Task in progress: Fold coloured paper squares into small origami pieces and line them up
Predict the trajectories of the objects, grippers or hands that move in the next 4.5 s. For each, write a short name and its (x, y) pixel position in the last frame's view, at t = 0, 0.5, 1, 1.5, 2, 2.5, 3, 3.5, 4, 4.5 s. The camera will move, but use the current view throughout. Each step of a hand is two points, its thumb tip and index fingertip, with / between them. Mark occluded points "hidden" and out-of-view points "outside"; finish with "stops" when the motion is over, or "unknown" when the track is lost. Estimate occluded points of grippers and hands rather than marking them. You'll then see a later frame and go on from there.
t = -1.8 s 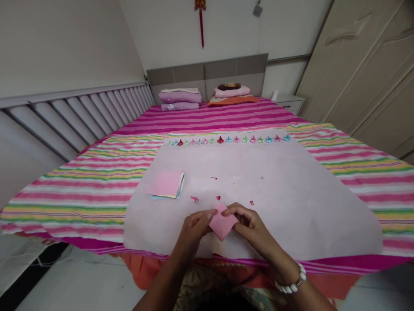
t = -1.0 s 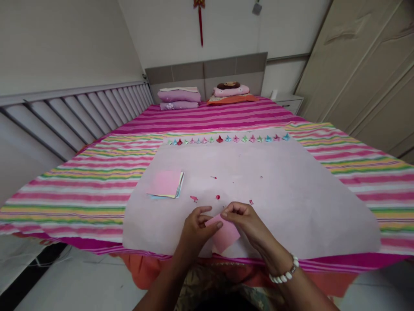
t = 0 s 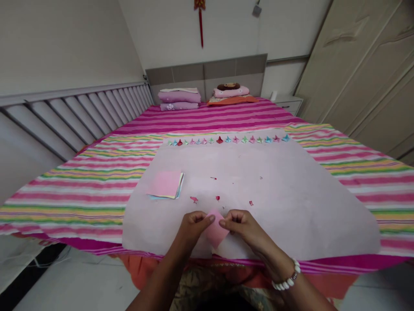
folded pink origami paper: (217, 228) (220, 229) (226, 225) (226, 225) (227, 228) (226, 226) (218, 213) (215, 215) (218, 218) (218, 218)
left hand: (216, 216)/(212, 226) (219, 215)/(215, 226) (213, 216)/(215, 206) (213, 235)/(216, 208) (218, 230)/(214, 227) (216, 227)/(221, 225) (212, 219)/(212, 218) (213, 222)/(211, 218) (212, 225)/(213, 220) (213, 222)/(207, 203)
right hand: (219, 220)/(228, 227) (224, 212)/(222, 209) (227, 213)/(226, 209) (228, 215)/(227, 210) (226, 219)/(226, 213) (225, 217)/(224, 215) (235, 205)/(225, 201) (222, 222)/(223, 216) (223, 217)/(223, 219) (223, 218)/(223, 219)

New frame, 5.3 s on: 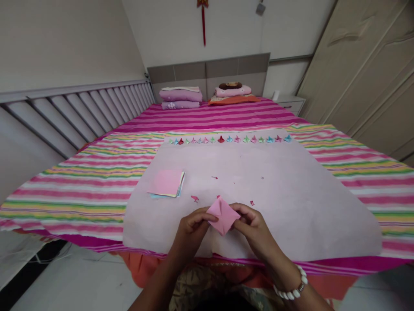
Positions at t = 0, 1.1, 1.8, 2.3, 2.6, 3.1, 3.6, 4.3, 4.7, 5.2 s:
left hand: (210, 220)/(218, 222) (221, 226)/(216, 220) (220, 219)/(218, 218) (217, 217)/(208, 229) (216, 216)/(216, 226) (213, 217)/(215, 220) (220, 223)/(221, 216) (219, 223)/(222, 211) (218, 222)/(221, 214) (215, 219)/(218, 214)
right hand: (228, 220)/(224, 209) (229, 211)/(226, 200) (221, 218)/(223, 199) (220, 220)/(221, 198) (217, 223)/(220, 202) (221, 219)/(224, 200) (221, 216)/(222, 206) (223, 219)/(220, 224) stops

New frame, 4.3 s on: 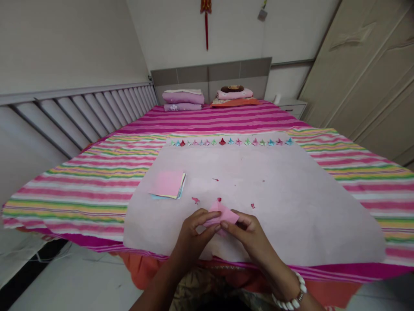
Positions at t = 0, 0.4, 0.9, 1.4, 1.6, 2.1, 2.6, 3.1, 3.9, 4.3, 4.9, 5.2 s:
left hand: (220, 225)/(223, 213) (219, 224)/(222, 216) (216, 221)/(220, 216) (216, 224)/(223, 215) (217, 225)/(224, 214) (218, 223)/(222, 219) (220, 223)/(219, 226) (214, 218)/(214, 221) (219, 219)/(219, 226) (218, 217)/(220, 222) (217, 220)/(220, 221) (217, 218)/(219, 217)
right hand: (224, 221)/(221, 226) (225, 221)/(223, 222) (223, 221)/(221, 224) (224, 219)/(224, 226) (224, 220)/(223, 227) (222, 221)/(223, 220) (223, 220)/(222, 226) (223, 218)/(223, 221) (224, 214)/(227, 220) (226, 211)/(225, 219) (226, 215)/(224, 212) (225, 220)/(223, 217)

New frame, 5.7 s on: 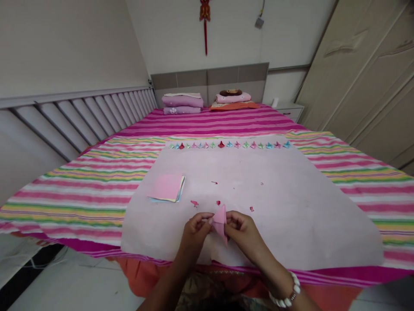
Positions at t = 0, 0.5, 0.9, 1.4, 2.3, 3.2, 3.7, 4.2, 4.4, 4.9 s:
folded pink origami paper: (220, 223) (217, 217) (214, 216) (214, 217) (222, 222) (219, 216) (220, 215) (216, 217) (215, 219) (216, 225)
left hand: (213, 219)/(215, 217) (221, 221)/(217, 215) (217, 219)/(220, 211) (217, 218)/(221, 211) (215, 217)/(221, 205) (217, 222)/(219, 215) (218, 217)/(212, 206) (215, 207)/(216, 215) (215, 209)/(214, 217) (219, 214)/(216, 222)
right hand: (221, 225)/(219, 225) (224, 222)/(216, 219) (222, 222)/(214, 218) (224, 220)/(214, 216) (226, 217)/(222, 215) (225, 210)/(223, 215) (217, 224)/(222, 224) (215, 226)/(219, 232) (216, 227)/(222, 232) (221, 220)/(224, 230)

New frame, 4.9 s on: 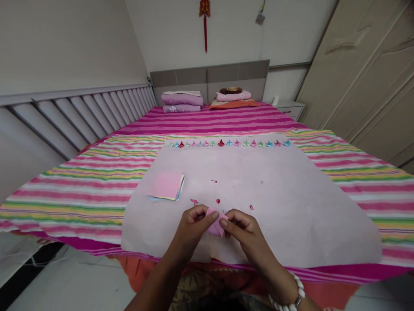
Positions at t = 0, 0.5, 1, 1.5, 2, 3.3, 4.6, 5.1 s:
folded pink origami paper: (216, 223) (217, 221) (218, 229) (222, 221) (224, 220) (221, 217) (220, 225) (222, 224)
left hand: (218, 212)/(216, 221) (218, 218)/(219, 211) (221, 213)/(222, 223) (220, 217)/(221, 224) (230, 228)/(230, 237) (221, 218)/(211, 208) (221, 225)/(222, 221) (218, 224)/(223, 223)
right hand: (221, 219)/(224, 229) (224, 215)/(228, 232) (216, 225)/(222, 236) (221, 215)/(223, 220) (223, 211)/(231, 223) (224, 222)/(226, 203) (222, 225)/(224, 221) (228, 226)/(229, 224)

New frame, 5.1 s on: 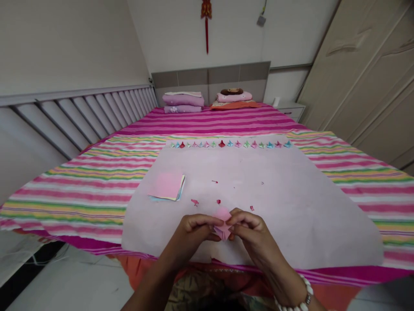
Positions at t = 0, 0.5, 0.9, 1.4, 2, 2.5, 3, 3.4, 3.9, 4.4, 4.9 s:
left hand: (219, 224)/(223, 223) (224, 229)/(219, 224) (224, 229)/(217, 227) (219, 220)/(218, 218) (219, 223)/(221, 217) (219, 225)/(221, 214) (219, 221)/(223, 216) (217, 221)/(222, 221) (222, 225)/(226, 224) (219, 222)/(213, 232) (213, 215)/(215, 224)
right hand: (228, 226)/(229, 224) (230, 224)/(227, 217) (221, 222)/(225, 205) (224, 221)/(228, 196) (226, 220)/(230, 195) (227, 221)/(225, 205) (226, 220)/(222, 213) (225, 220)/(220, 214) (225, 222)/(225, 229) (226, 224)/(230, 229) (228, 217)/(231, 223)

